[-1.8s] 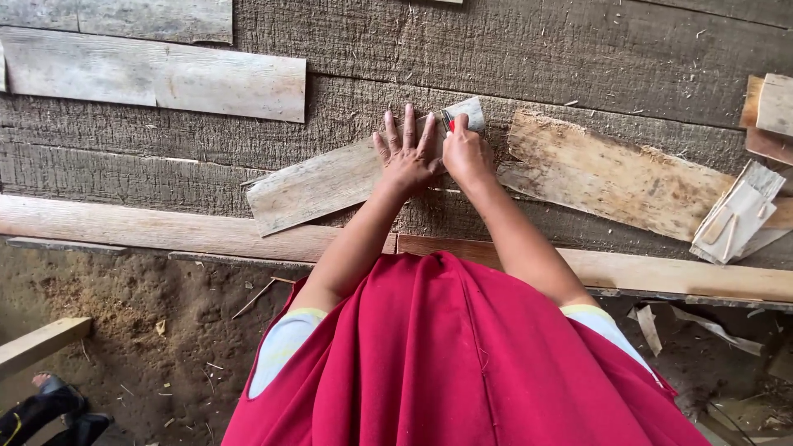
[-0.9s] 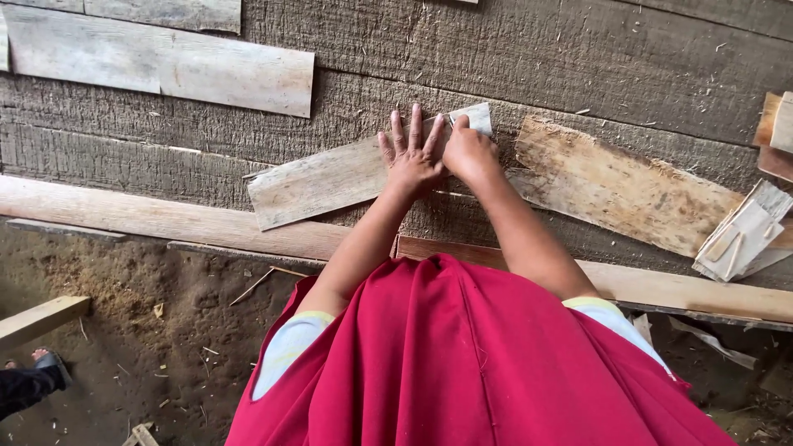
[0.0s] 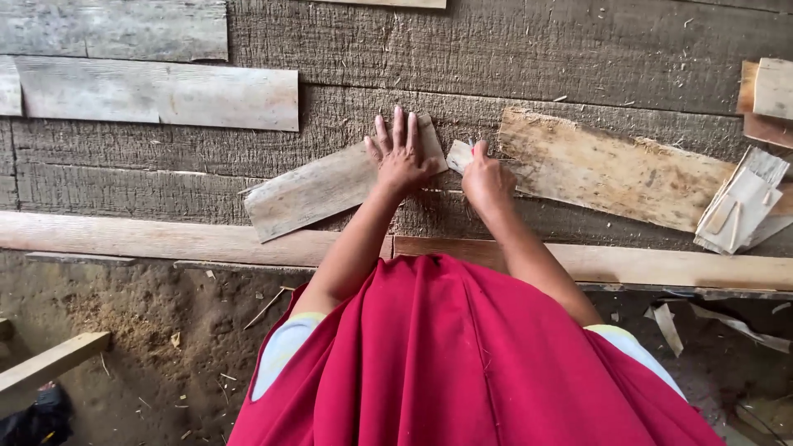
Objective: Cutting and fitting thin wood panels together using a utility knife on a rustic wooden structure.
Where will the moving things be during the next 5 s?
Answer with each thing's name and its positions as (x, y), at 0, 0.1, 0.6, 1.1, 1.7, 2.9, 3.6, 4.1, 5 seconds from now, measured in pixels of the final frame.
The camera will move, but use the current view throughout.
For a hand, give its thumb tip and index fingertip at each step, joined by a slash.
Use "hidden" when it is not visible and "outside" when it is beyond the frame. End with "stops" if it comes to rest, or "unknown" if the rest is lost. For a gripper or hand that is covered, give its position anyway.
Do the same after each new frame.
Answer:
red utility knife: (473, 150) (474, 148) (499, 161) stops
gray-beige thin wood panel: (339, 181) (339, 181) (333, 174) (327, 163) (388, 76) (385, 85) (341, 33) (336, 31) (329, 30)
left hand: (434, 162)/(414, 115) (436, 164)/(414, 116) (430, 131)/(431, 113) (436, 132)/(447, 114) (395, 132)/(366, 105) (347, 144)/(346, 100) (321, 74)/(312, 44) (310, 61)/(300, 32) (307, 63)/(301, 33)
right hand: (477, 163)/(482, 147) (480, 159)/(481, 142) (478, 145)/(485, 131) (462, 159)/(458, 129) (438, 182)/(445, 158) (418, 104)/(415, 108) (367, 53)/(369, 62) (362, 54)/(370, 60) (369, 66)/(371, 74)

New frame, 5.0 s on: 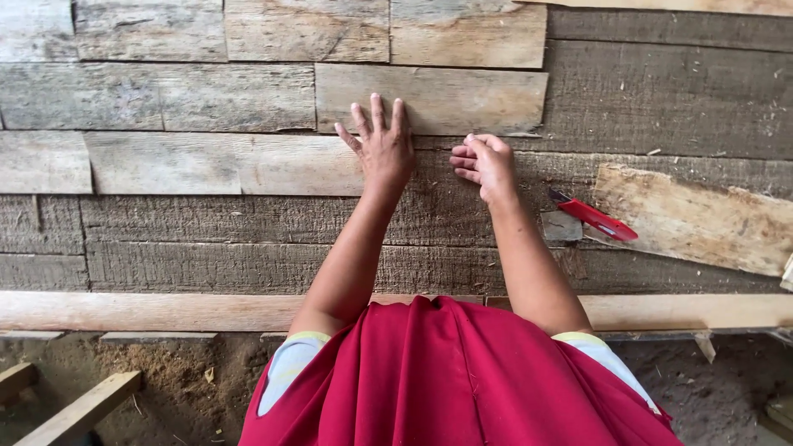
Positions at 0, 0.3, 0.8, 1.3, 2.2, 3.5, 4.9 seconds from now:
red utility knife: (595, 218) (595, 218) (587, 214) (587, 178) (546, 124) (467, 113) (469, 122)
left hand: (404, 133)/(397, 103) (413, 155)/(417, 105) (520, 236)/(549, 212) (459, 166)/(464, 126) (444, 114)/(427, 80) (443, 127)/(440, 82) (444, 124)/(442, 81)
right hand: (471, 135)/(469, 140) (490, 169)/(491, 162) (581, 219)/(586, 204) (583, 187)/(594, 178) (520, 137)/(546, 113) (460, 98)/(472, 85) (458, 103)/(472, 83)

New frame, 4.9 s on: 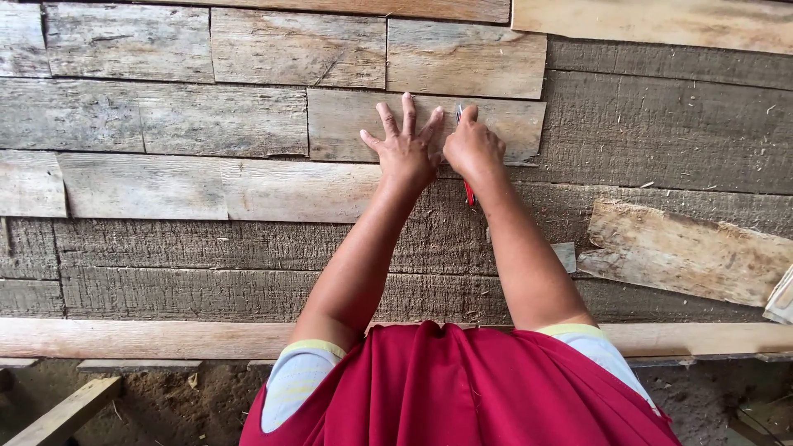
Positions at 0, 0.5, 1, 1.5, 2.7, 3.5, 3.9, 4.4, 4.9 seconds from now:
red utility knife: (465, 155) (465, 163) (464, 179) (464, 200) (465, 145) (465, 156) (465, 170) (464, 186) (463, 205)
right hand: (455, 137)/(469, 116) (455, 146)/(464, 134) (453, 156)/(462, 145) (460, 176)/(473, 152) (458, 123)/(470, 113) (456, 128)/(466, 115) (455, 137)/(467, 129) (452, 154)/(466, 143) (455, 176)/(469, 161)

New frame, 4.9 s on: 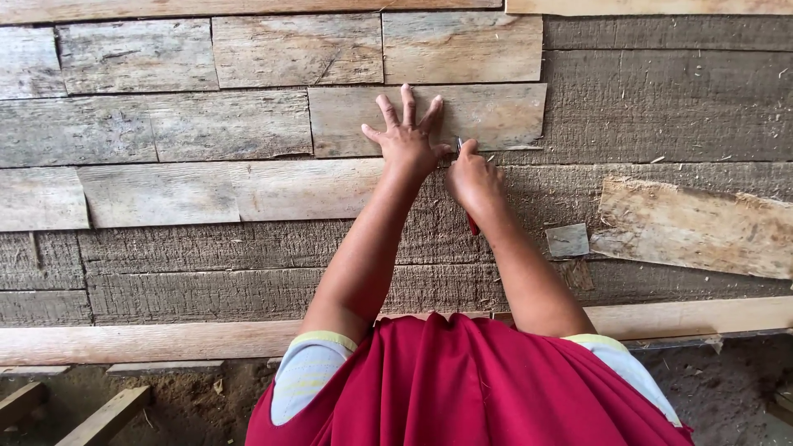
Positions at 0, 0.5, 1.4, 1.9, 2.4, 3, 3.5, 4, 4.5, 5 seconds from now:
red utility knife: (468, 192) (466, 203) (467, 141) (468, 146) (469, 183) (469, 199) (490, 223) (490, 223) (477, 213) (458, 136)
gray-beige thin wood panel: (426, 120) (425, 119) (426, 119) (427, 118) (426, 118) (425, 119) (384, 120) stops
squarish beige wood offcut: hidden hidden hidden hidden hidden hidden (502, 112) (547, 126) (542, 135) (542, 135)
left hand: (449, 151)/(438, 102) (446, 151)/(437, 102) (442, 150)/(437, 102) (442, 149)/(437, 102) (447, 150)/(437, 102) (447, 151)/(437, 102) (444, 150)/(438, 101) (443, 148)/(438, 100) (450, 147)/(427, 105) (440, 157)/(424, 121)
right hand: (458, 164)/(472, 148) (457, 184)/(471, 164) (457, 111)/(471, 97) (456, 111)/(467, 101) (455, 156)/(469, 145) (456, 201)/(469, 200) (542, 118)/(555, 105) (586, 136)/(613, 110) (474, 229)/(480, 211) (447, 157)/(450, 114)

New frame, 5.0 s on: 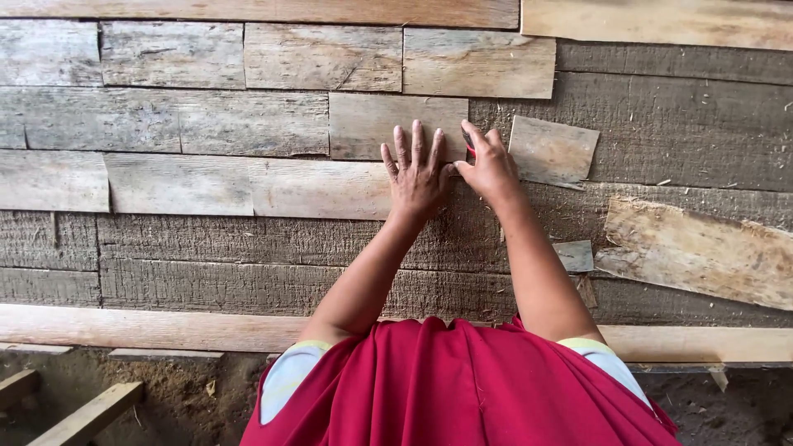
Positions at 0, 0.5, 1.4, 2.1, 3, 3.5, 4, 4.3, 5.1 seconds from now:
red utility knife: (471, 147) (470, 148) (486, 169) (591, 166) (767, 288) (732, 301) outside outside outside
small gray wood offcut: (574, 256) (574, 256) (574, 256) (574, 256) (578, 257) (585, 267) (715, 258) outside (789, 297)
squarish beige wood offcut: (553, 151) (553, 151) (553, 151) (549, 152) (704, 246) (662, 254) (741, 258) outside outside
left hand: (452, 167)/(439, 131) (450, 164)/(441, 131) (448, 169)/(440, 131) (497, 232)/(500, 203) (559, 250)/(561, 234) (578, 285)/(570, 249) (700, 268)/(712, 242) outside outside
right hand: (459, 167)/(464, 126) (461, 162)/(464, 121) (476, 175)/(480, 149) (552, 169)/(598, 164) (751, 261)/(766, 255) (714, 275)/(730, 270) outside outside outside

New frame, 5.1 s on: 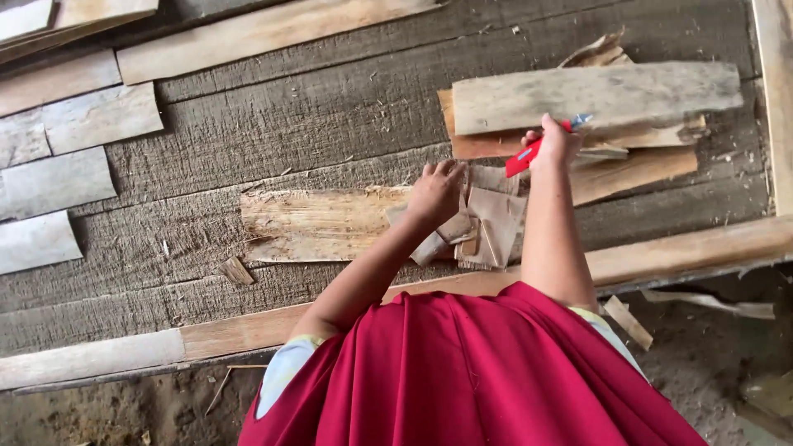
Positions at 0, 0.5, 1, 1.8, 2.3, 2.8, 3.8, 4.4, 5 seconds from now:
red utility knife: (539, 147) (430, 181) (268, 248) (262, 192) (320, 131) (325, 131) (212, 83) (216, 81) (201, 75)
long speckled gray wood panel: (595, 97) (487, 68) (322, 142) (294, 128) (340, 81) (342, 86) (326, 82) (329, 77) (321, 72)
left hand: (453, 190)/(462, 168) (385, 174)/(388, 148) (220, 208)/(186, 185) (172, 213)/(163, 173) (204, 129)/(186, 102) (204, 88)/(196, 70) (210, 87)/(196, 68) (217, 90)/(199, 68) (209, 86)/(188, 62)
right hand: (546, 114)/(559, 123) (410, 149)/(429, 141) (242, 228)/(255, 219) (255, 156)/(266, 162) (319, 96)/(329, 102) (320, 93)/(334, 102) (220, 106)/(200, 68) (221, 108)/(207, 63) (209, 99)/(190, 54)

